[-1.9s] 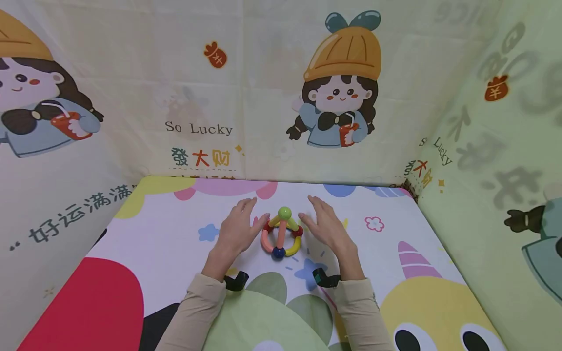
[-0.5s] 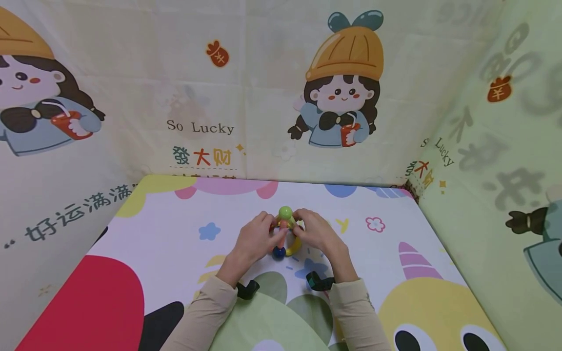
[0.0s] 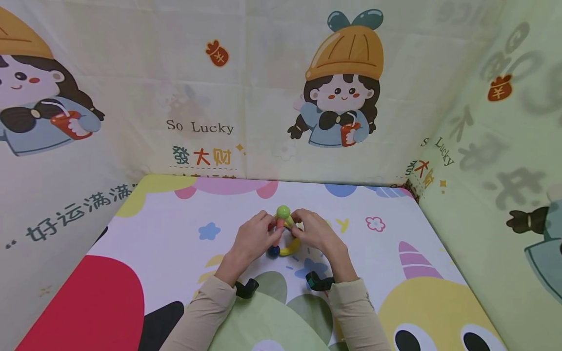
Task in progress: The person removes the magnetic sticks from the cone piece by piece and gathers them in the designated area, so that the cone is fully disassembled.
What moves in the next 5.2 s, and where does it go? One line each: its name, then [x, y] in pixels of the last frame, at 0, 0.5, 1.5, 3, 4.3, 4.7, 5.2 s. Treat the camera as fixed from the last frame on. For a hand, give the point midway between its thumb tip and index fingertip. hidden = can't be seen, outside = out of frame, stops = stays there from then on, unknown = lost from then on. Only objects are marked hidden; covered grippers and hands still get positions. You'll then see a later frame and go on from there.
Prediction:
left hand: [277, 232] [272, 228] [273, 215] [282, 215] stops

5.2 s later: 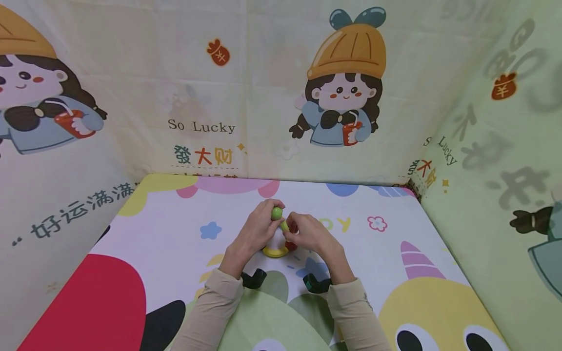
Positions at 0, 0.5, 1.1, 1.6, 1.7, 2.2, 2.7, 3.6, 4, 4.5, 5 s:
green magnetic ball: [277, 213] [276, 213] [274, 213] [264, 205] [261, 204] [247, 200] [231, 202] [220, 213] stops
left hand: [283, 216] [282, 216] [280, 214] [269, 207] [266, 206] [252, 201] [232, 201] [220, 213] stops

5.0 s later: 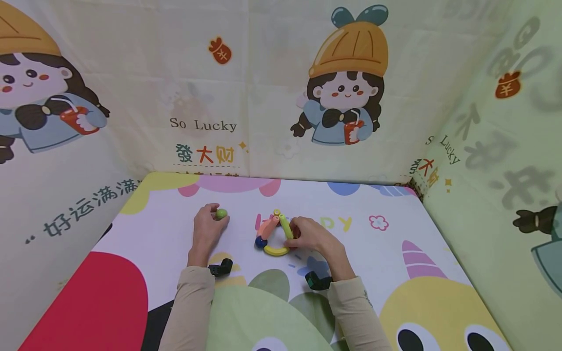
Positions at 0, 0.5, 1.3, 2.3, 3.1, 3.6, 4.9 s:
straight pink magnetic stick: [269, 228] [269, 228] [269, 228] [268, 222] [267, 220] [268, 217] [248, 232]
straight yellow magnetic stick: [277, 214] [277, 214] [277, 214] [277, 214] [277, 214] [277, 214] [279, 235]
left hand: [220, 212] [226, 201] [268, 205] [279, 216] [277, 217] [275, 218] [241, 227]
right hand: [287, 242] [288, 233] [283, 221] [281, 221] [283, 220] [282, 222] [287, 223]

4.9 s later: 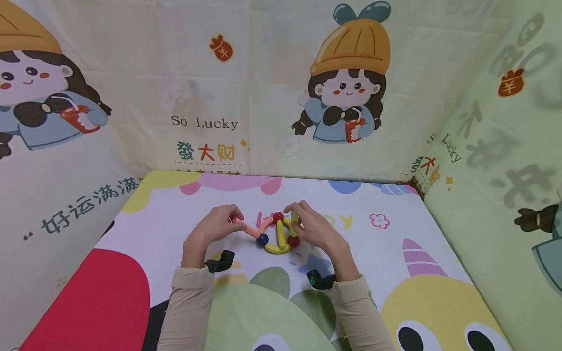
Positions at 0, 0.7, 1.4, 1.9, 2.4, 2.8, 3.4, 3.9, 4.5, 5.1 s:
light green magnetic stick: [296, 223] [309, 226] [310, 227] [308, 230] [306, 230] [305, 228] [305, 229] [305, 228] [306, 229] [310, 227]
straight yellow magnetic stick: [280, 234] [283, 235] [282, 224] stops
ring of curved magnetic sticks and balls: [278, 235] [280, 235] [281, 224] stops
left hand: [242, 225] [248, 240] [250, 231] [252, 237] [255, 234] [262, 229] [268, 229] stops
right hand: [288, 222] [304, 228] [311, 227] [310, 234] [305, 234] [302, 233] [301, 233] [301, 233] [304, 233] [307, 230]

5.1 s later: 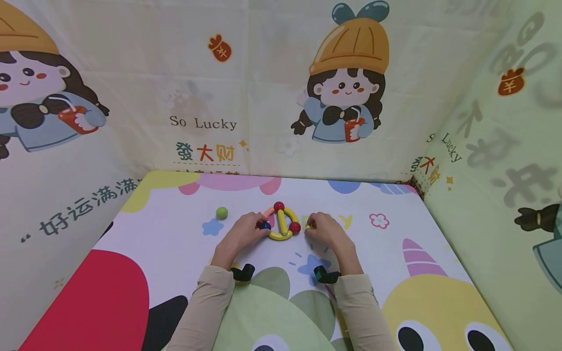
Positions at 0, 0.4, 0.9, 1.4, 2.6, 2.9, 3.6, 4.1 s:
light green magnetic stick: [309, 227] [311, 227] [313, 229] [312, 226] [307, 208] [307, 201] [309, 193] [308, 193]
right hand: [307, 230] [309, 231] [313, 231] [313, 229] [309, 209] [311, 202] [313, 193] [312, 190]

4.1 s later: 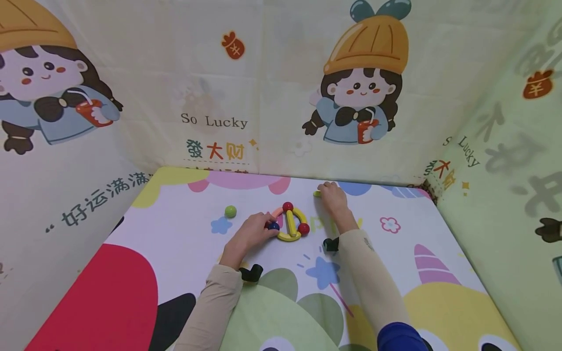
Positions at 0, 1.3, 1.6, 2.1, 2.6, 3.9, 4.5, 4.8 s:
right hand: [322, 191] [295, 204] [291, 208] [288, 214] [287, 217] [290, 217] stops

